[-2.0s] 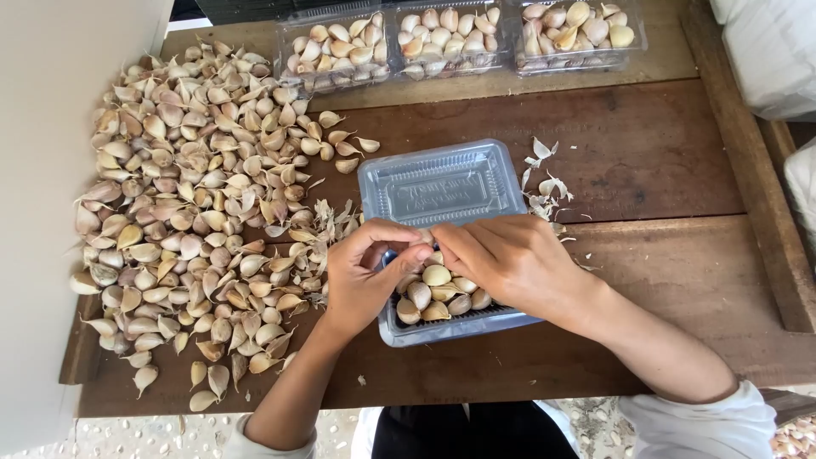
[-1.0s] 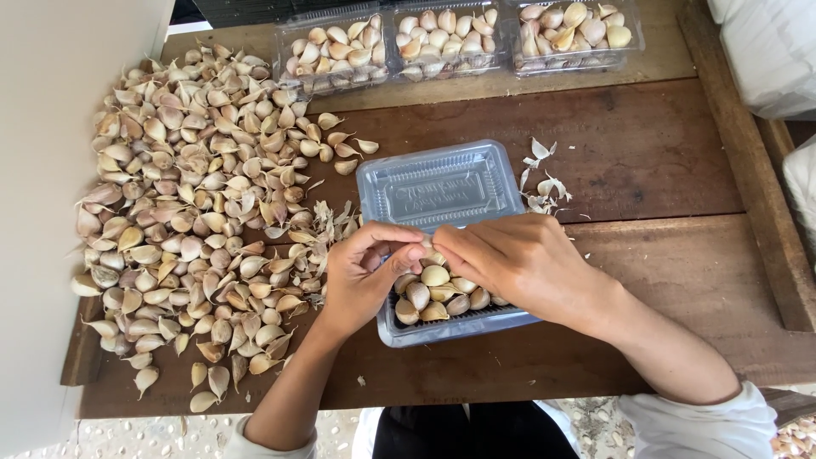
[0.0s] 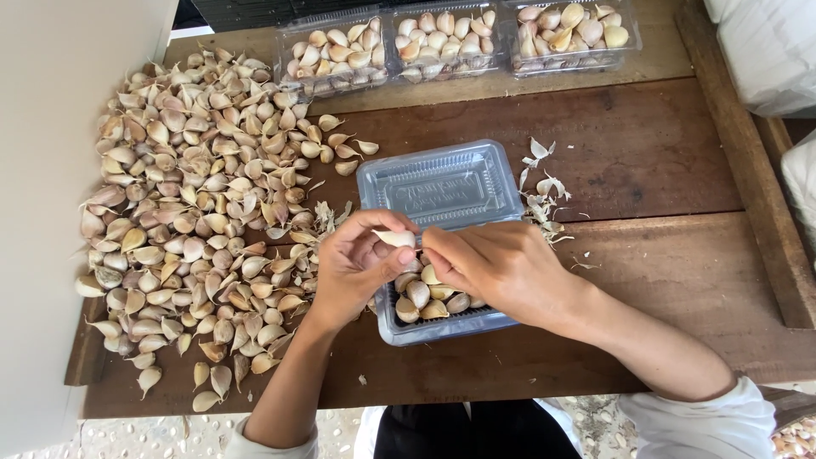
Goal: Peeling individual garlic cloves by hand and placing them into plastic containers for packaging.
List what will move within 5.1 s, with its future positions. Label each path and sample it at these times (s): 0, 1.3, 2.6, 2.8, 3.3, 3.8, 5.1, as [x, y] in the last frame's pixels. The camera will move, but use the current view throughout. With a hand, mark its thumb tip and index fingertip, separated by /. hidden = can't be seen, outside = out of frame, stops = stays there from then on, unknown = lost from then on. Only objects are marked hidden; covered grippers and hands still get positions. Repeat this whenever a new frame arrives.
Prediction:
pale garlic clove: [398, 238] [407, 236] [454, 254] [455, 254] hidden hidden hidden
small tan garlic clove: hidden hidden hidden hidden [405, 241] [428, 234] [453, 252]
left hand: [410, 251]/[402, 225] [414, 247]/[417, 216] [392, 221]/[404, 212] [393, 221]/[405, 212] [429, 256]/[415, 210] [414, 245]/[424, 207] [428, 277]/[456, 267]
right hand: [440, 243]/[421, 237] [471, 261]/[425, 221] [469, 262]/[442, 255] [470, 258]/[450, 256] [442, 260]/[410, 237] [432, 246]/[417, 223] [477, 252]/[466, 252]

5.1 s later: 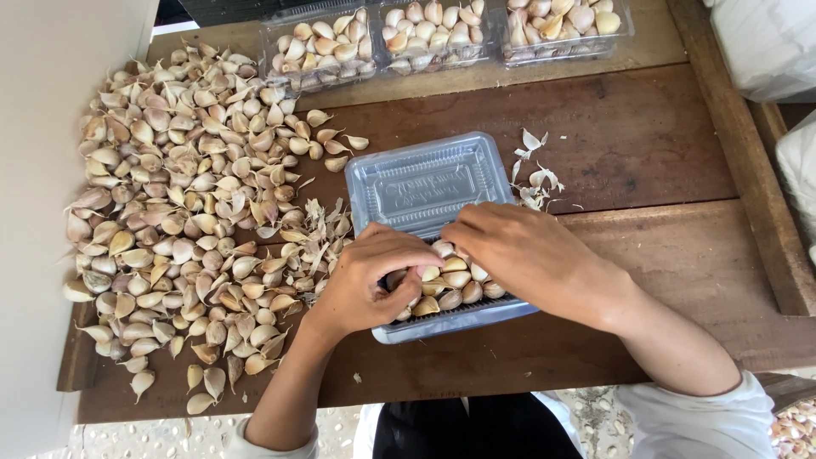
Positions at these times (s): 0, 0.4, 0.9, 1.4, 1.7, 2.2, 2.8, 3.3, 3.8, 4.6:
small tan garlic clove: [442, 249] [436, 255] [417, 256] [417, 256] [417, 256] hidden hidden hidden hidden hidden
left hand: [417, 275]/[445, 264] [414, 272]/[439, 260] [384, 242]/[408, 232] [314, 294]/[313, 269] [394, 342]/[358, 273] [339, 295]/[307, 266] [330, 264]/[294, 227] [374, 290]/[354, 223] [348, 255]/[334, 232] [351, 244]/[336, 246]
right hand: [466, 248]/[456, 249] [465, 258]/[443, 260] [458, 259]/[439, 259] [413, 419]/[428, 414] [392, 420]/[395, 420] [354, 252]/[317, 210] [310, 216]/[283, 195] [334, 167]/[310, 121] [311, 169]/[335, 143] [308, 225]/[321, 218]

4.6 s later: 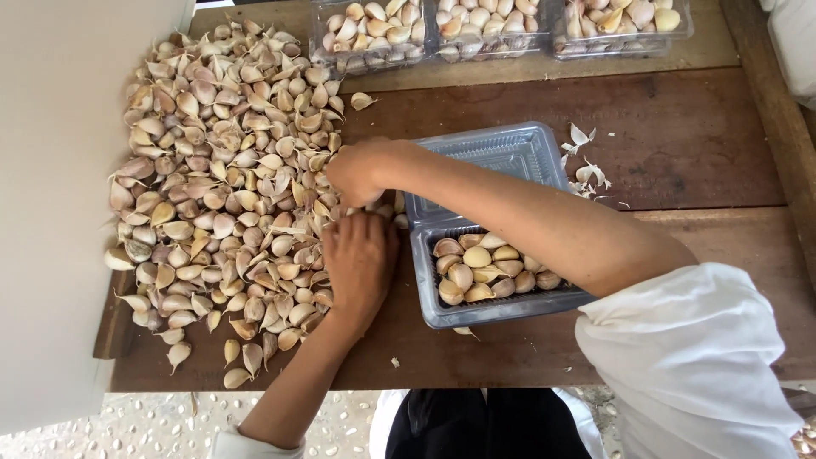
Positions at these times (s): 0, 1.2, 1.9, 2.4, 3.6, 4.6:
left hand: [392, 228]/[376, 229] [325, 306]/[316, 268] [297, 301]/[273, 254] [270, 252]/[251, 216] [311, 221]/[298, 211] [493, 221]/[487, 187]
right hand: [347, 207]/[358, 202] [334, 232]/[311, 228] [349, 310]/[311, 311] [344, 205]/[314, 206] [347, 201]/[351, 201] [496, 208]/[471, 181]

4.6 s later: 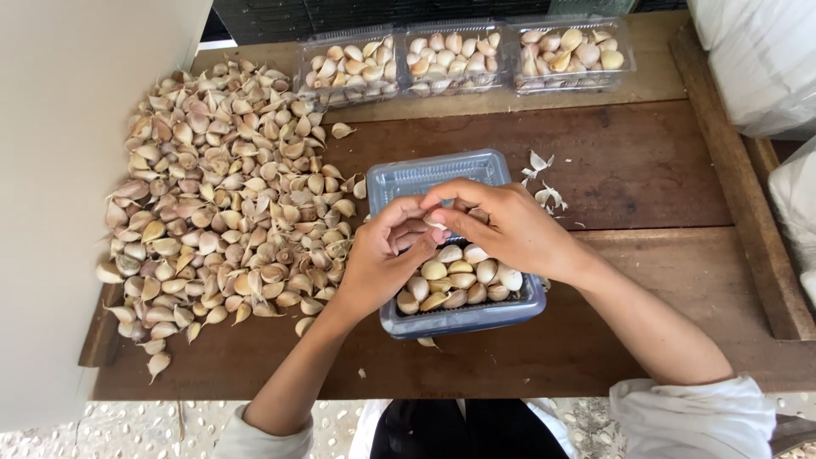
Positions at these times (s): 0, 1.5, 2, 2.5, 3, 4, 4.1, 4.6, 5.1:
plump ivory garlic clove: [436, 223] [405, 208] [429, 223] [430, 211] [419, 225] [432, 231] [434, 232] [440, 238] [434, 226]
left hand: [442, 234]/[438, 205] [409, 226]/[401, 199] [436, 241]/[432, 220] [426, 238]/[418, 199] [423, 239]/[418, 211] [441, 246]/[424, 230] [439, 247]/[422, 229] [446, 252]/[437, 229] [438, 245]/[433, 216]
right hand: [437, 221]/[416, 198] [546, 167]/[556, 190] [456, 227]/[438, 223] [461, 220]/[449, 226] [441, 237]/[435, 236] [453, 234]/[441, 226] [453, 234]/[440, 225] [457, 228]/[448, 219] [459, 243]/[435, 204]

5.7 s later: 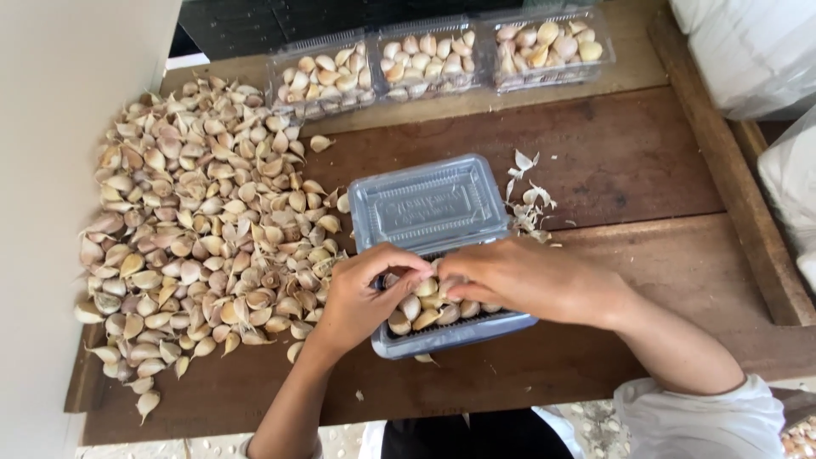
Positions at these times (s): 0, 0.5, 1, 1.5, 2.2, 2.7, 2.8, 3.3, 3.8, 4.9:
pinkish garlic clove: hidden [451, 261] [431, 259] [428, 245] [420, 252] [410, 253] [406, 255] [400, 255] [405, 259] [405, 250]
left hand: [427, 269]/[429, 269] [435, 278]/[428, 252] [432, 274]/[407, 225] [422, 260]/[413, 238] [408, 259]/[420, 241] [417, 265]/[416, 237] [419, 267]/[415, 236] [407, 266]/[401, 237] [414, 274]/[404, 249] [410, 261]/[410, 216]
right hand: [455, 298]/[435, 289] [445, 279]/[418, 259] [433, 272]/[404, 243] [439, 264]/[416, 229] [427, 267]/[406, 232] [426, 267]/[408, 233] [423, 265]/[415, 237] [431, 271]/[423, 265] [430, 269]/[413, 266] [426, 253]/[416, 244]

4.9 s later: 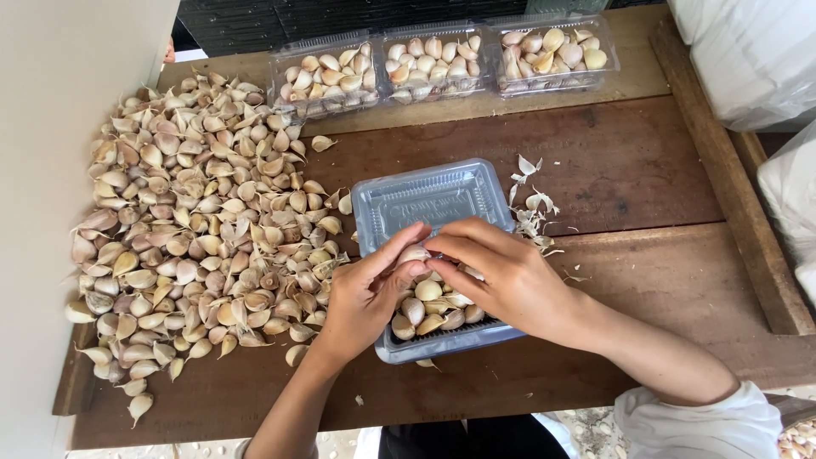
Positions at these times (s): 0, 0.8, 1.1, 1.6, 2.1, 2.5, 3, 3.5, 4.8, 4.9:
plump ivory garlic clove: [458, 298] [458, 298] [458, 298] [458, 298] [461, 300] [477, 275] [483, 257] [467, 257] [474, 264] [473, 265]
pinkish garlic clove: [413, 254] [417, 246] [410, 255] [413, 267] [421, 269] [426, 275] [418, 272] [415, 271] [422, 272] [423, 271]
left hand: [417, 265]/[418, 219] [410, 252]/[417, 231] [423, 263]/[421, 237] [431, 277]/[432, 258] [417, 277]/[443, 260] [426, 284]/[446, 273] [418, 288]/[426, 278] [417, 283]/[427, 267] [420, 273]/[430, 263] [424, 277]/[439, 265]
right hand: [435, 257]/[425, 248] [446, 257]/[430, 256] [476, 238]/[458, 235] [522, 207]/[520, 199] [469, 315]/[477, 295] [474, 315]/[477, 295] [488, 273]/[481, 255] [473, 263]/[461, 253] [494, 265]/[470, 271] [489, 261]/[461, 269]

